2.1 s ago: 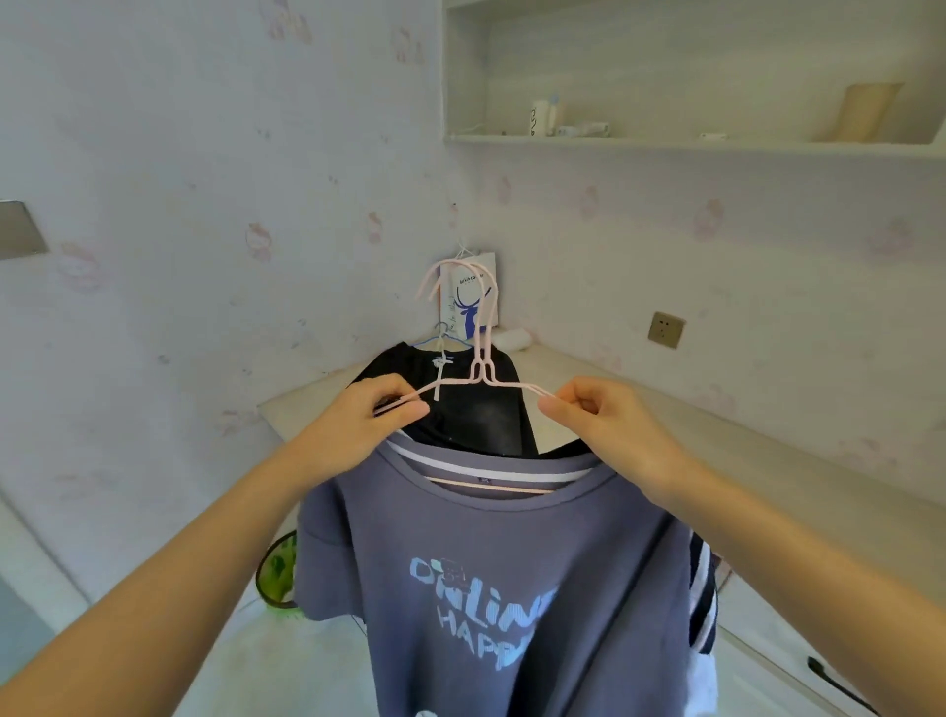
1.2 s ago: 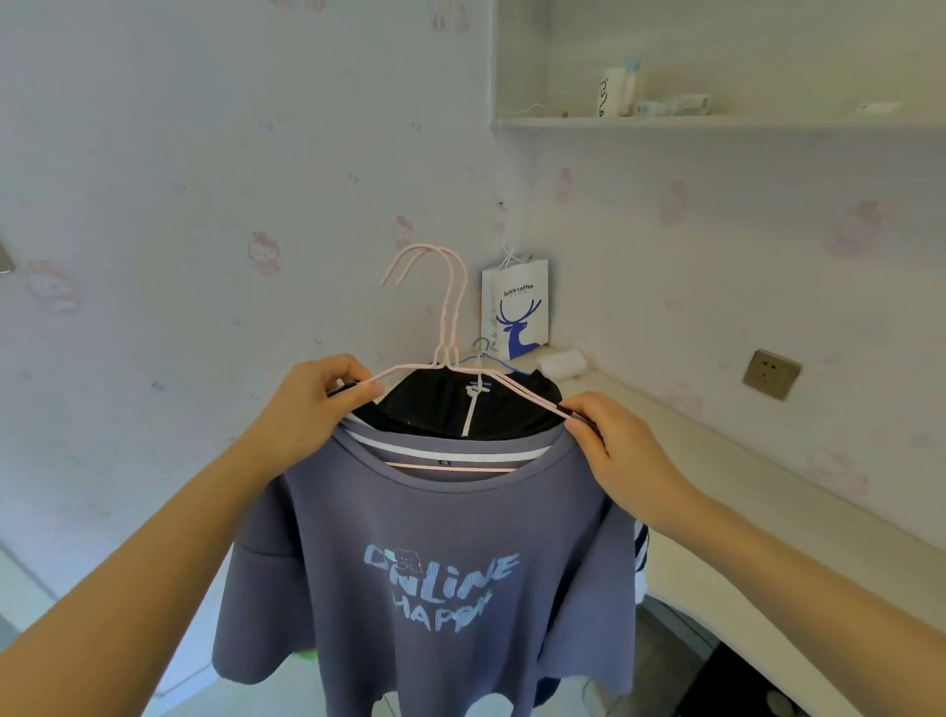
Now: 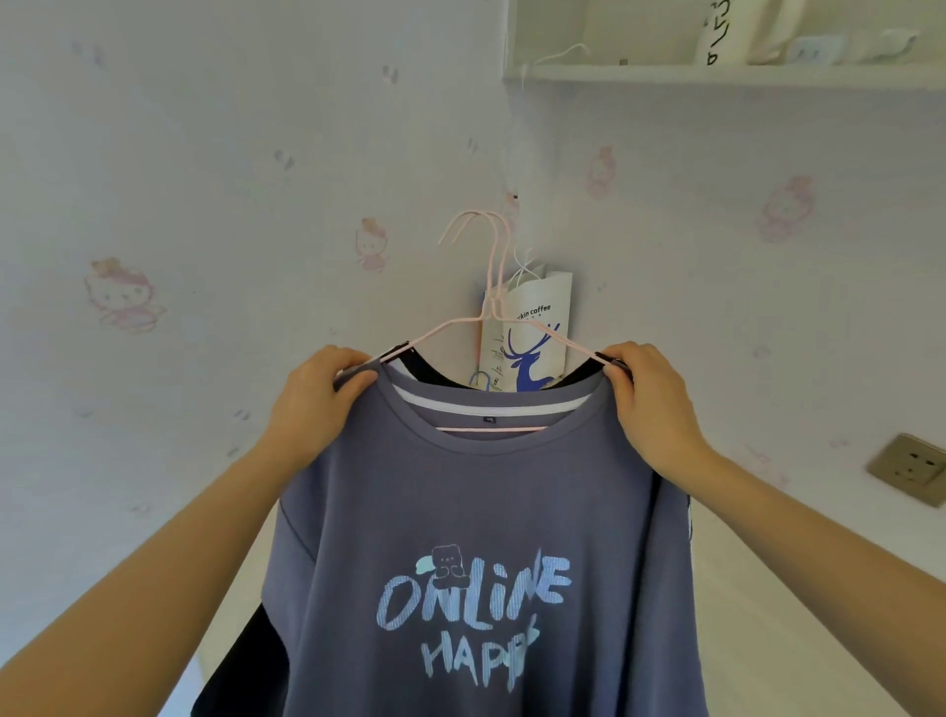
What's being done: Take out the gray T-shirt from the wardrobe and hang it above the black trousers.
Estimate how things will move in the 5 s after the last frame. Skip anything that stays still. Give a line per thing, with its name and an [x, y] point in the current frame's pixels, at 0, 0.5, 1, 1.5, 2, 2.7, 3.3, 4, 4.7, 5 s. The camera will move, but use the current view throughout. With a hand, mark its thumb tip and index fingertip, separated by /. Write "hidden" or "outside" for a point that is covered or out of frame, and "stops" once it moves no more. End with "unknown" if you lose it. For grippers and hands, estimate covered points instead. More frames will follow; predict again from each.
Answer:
gray T-shirt and striped top on pink hangers: [480, 621] [478, 566] [474, 610] [477, 591] [478, 605] stops
left hand: [367, 368]/[373, 362] [415, 369]/[413, 373] [383, 435]/[381, 442] [390, 409]/[385, 412] [446, 443]/[435, 421] [450, 470]/[441, 444] [448, 595]/[448, 559] outside unknown
right hand: [613, 361]/[601, 356] [570, 367]/[562, 367] [549, 413]/[542, 413] [542, 399]/[536, 400] [540, 413]/[537, 415] [532, 455]/[537, 432] [525, 615]/[540, 579] outside unknown

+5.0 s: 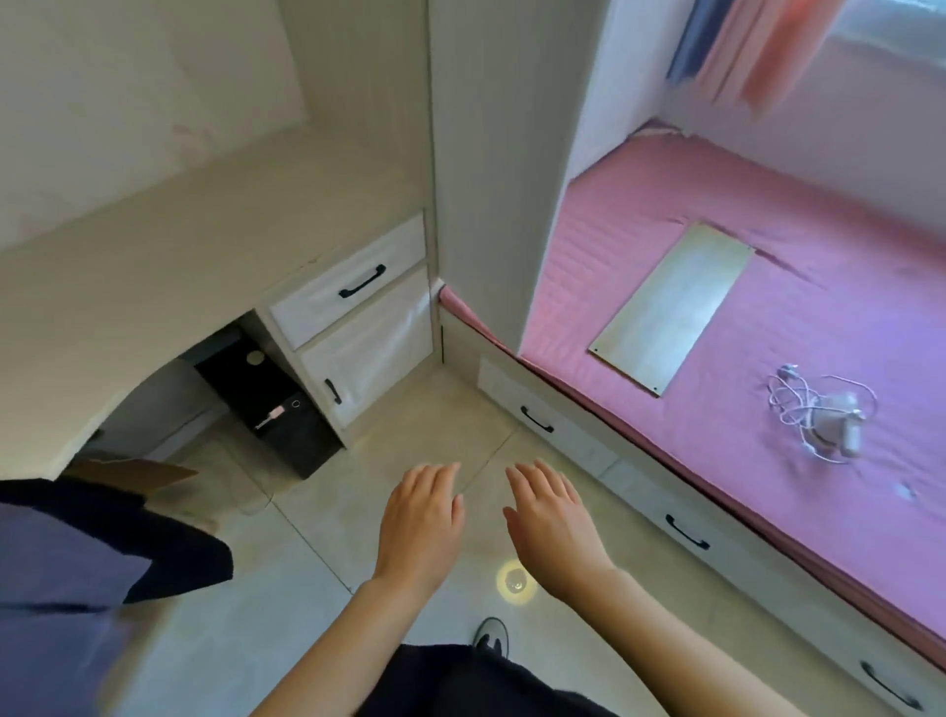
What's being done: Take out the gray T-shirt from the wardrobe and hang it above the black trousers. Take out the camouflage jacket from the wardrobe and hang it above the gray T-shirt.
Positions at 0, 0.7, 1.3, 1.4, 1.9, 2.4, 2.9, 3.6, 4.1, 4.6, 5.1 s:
camouflage jacket and white shirt on hangers: hidden [558, 18] [558, 18] [558, 18] [558, 18] [558, 18] [558, 18] outside outside outside outside
left hand: [459, 489]/[455, 456] [611, 391]/[615, 362] [626, 269]/[626, 247] [627, 256]/[627, 234] [632, 180]/[622, 166] [609, 66]/[601, 52] outside outside outside outside outside
right hand: [506, 521]/[514, 479] [650, 435]/[664, 404] [662, 301]/[672, 280] [665, 283]/[673, 263] [670, 199]/[670, 180] [657, 102]/[653, 78] outside outside outside outside outside

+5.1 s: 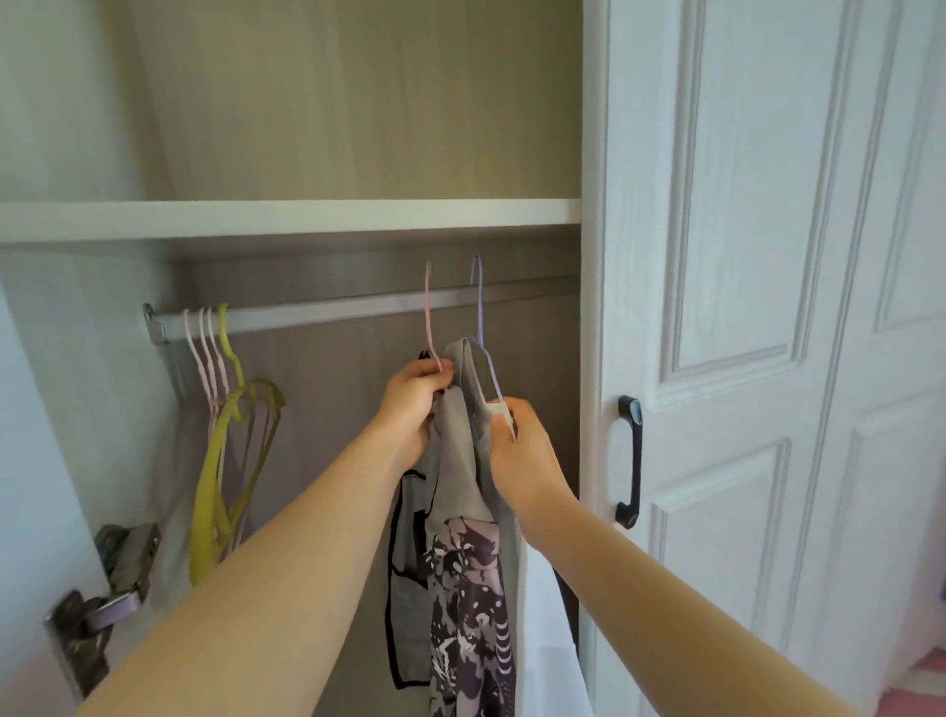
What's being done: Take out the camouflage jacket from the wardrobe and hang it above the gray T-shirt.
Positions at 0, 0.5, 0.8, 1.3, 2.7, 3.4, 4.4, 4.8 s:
camouflage jacket and white shirt on hangers: [473, 584] [505, 670] outside hidden hidden hidden hidden hidden
left hand: [449, 377]/[456, 364] [450, 409]/[462, 405] [481, 533]/[488, 529] unknown
right hand: [502, 411]/[487, 402] [567, 491]/[531, 486] [714, 716]/[627, 643] unknown

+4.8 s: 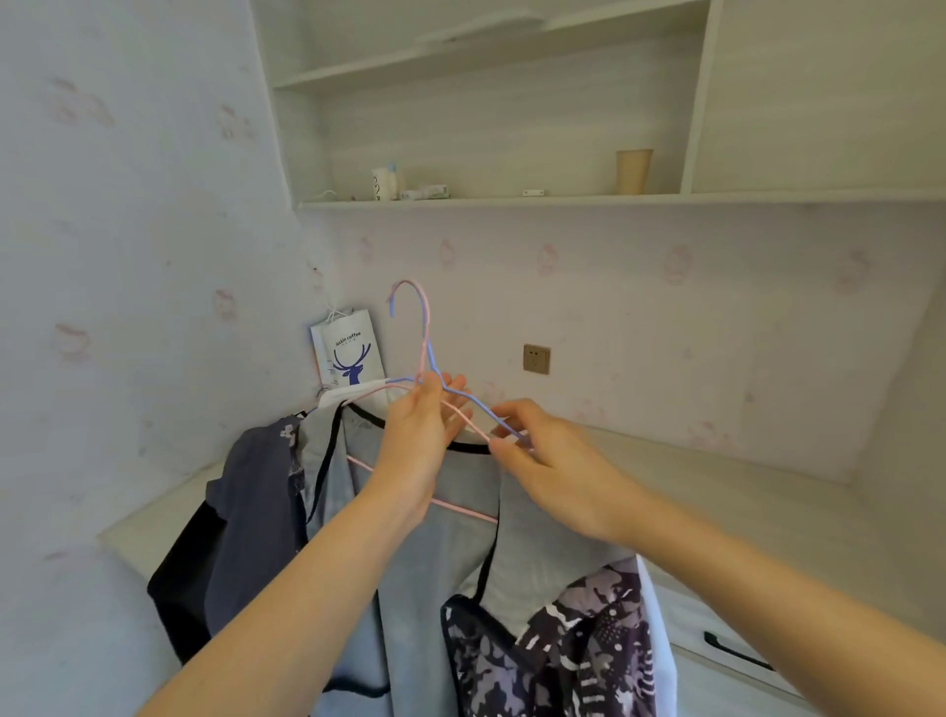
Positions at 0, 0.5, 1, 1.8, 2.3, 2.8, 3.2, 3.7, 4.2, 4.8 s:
camouflage jacket and white shirt on hangers: [458, 606] [391, 556] [392, 515] [375, 483] [355, 477] [319, 447] [312, 443] [326, 473] [340, 500] [342, 492]
left hand: [433, 373]/[456, 378] [381, 371]/[401, 387] [330, 371]/[333, 361] [303, 343]/[297, 360] [267, 358]/[254, 371] [211, 339]/[215, 335] [216, 335]/[221, 334] [245, 389]/[251, 385] [265, 422]/[265, 424] [271, 409]/[271, 412]
right hand: [491, 434]/[484, 413] [391, 381]/[408, 391] [397, 357]/[408, 366] [410, 348]/[407, 341] [389, 331]/[390, 339] [345, 312]/[347, 319] [330, 313]/[335, 319] [341, 357]/[346, 363] [349, 393]/[354, 399] [350, 384]/[355, 389]

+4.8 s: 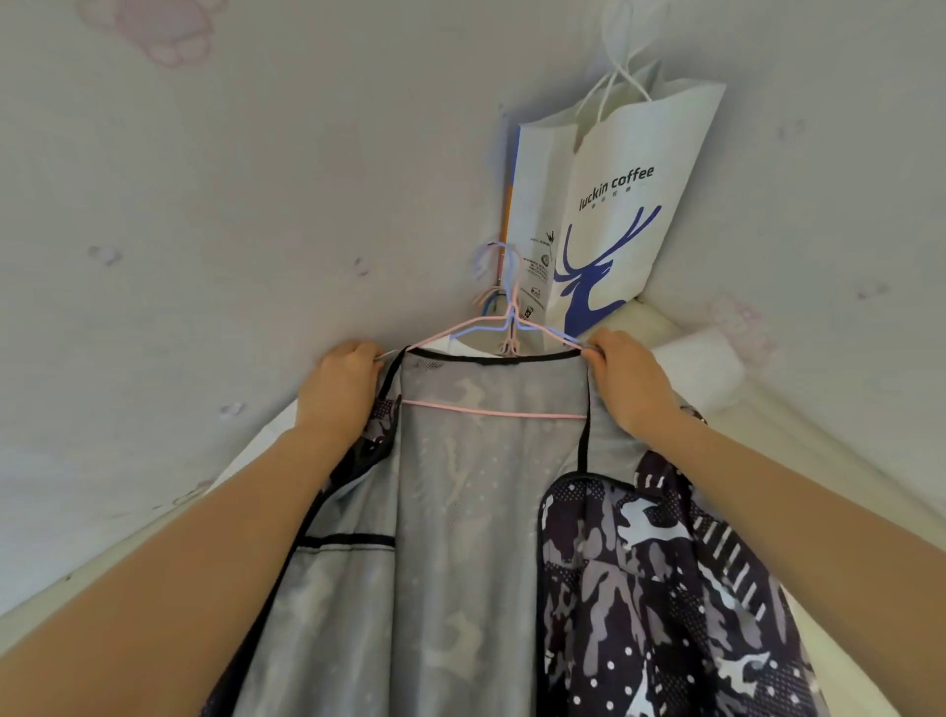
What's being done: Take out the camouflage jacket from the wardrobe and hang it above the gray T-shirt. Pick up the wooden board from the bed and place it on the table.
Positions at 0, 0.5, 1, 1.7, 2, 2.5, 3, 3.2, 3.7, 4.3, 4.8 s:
camouflage jacket and white shirt on hangers: [495, 591] [500, 599] [491, 613] [478, 705] [478, 705] [478, 705] [478, 705] [478, 705] [478, 705] hidden hidden
left hand: [371, 361]/[371, 365] [373, 390]/[378, 391] [404, 413]/[399, 386] [411, 694]/[402, 611] outside outside unknown
right hand: [586, 345]/[593, 361] [587, 373]/[588, 371] [584, 401]/[596, 365] [599, 713]/[620, 626] outside outside unknown

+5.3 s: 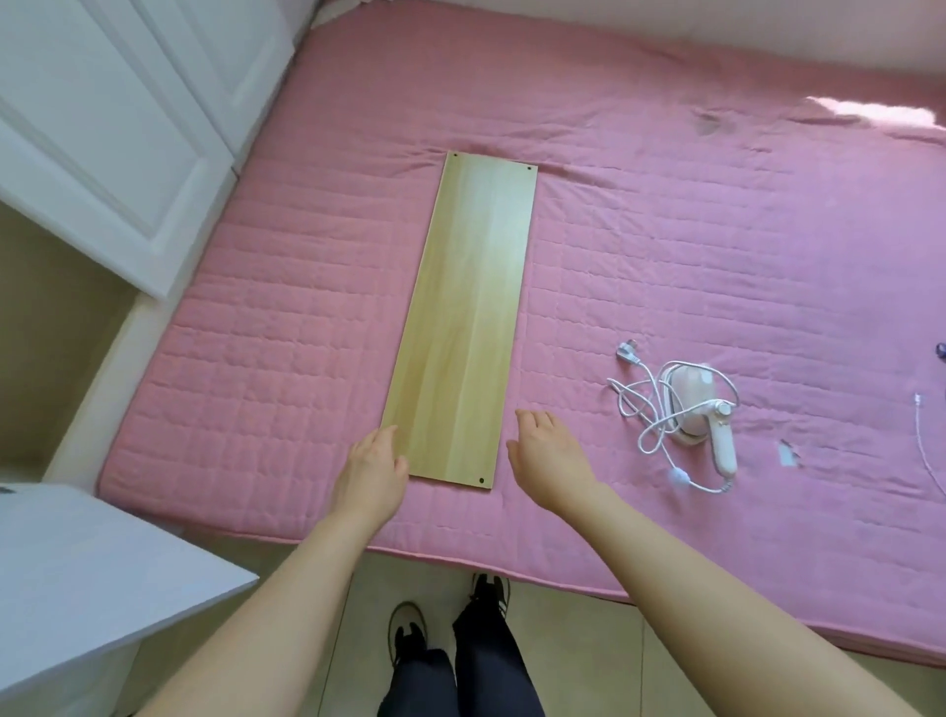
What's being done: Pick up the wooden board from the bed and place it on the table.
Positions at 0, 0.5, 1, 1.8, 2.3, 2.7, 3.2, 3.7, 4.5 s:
wooden board: [466, 310] [466, 310] [467, 312] [446, 404] [448, 407] [431, 462] [425, 475] [428, 461] [484, 486]
left hand: [396, 455]/[390, 425] [394, 417]/[386, 397] [401, 420]/[379, 401] [374, 517]/[350, 508] [399, 437]/[371, 416] [376, 486]/[346, 475] [374, 470]/[356, 463] [379, 469]/[365, 469] [473, 504]/[466, 503]
right hand: [514, 438]/[522, 420] [498, 406]/[504, 403] [487, 398]/[494, 402] [476, 503]/[480, 511] [493, 429]/[495, 428] [479, 498]/[472, 494] [480, 466]/[476, 472] [479, 461]/[480, 457] [527, 447]/[504, 453]

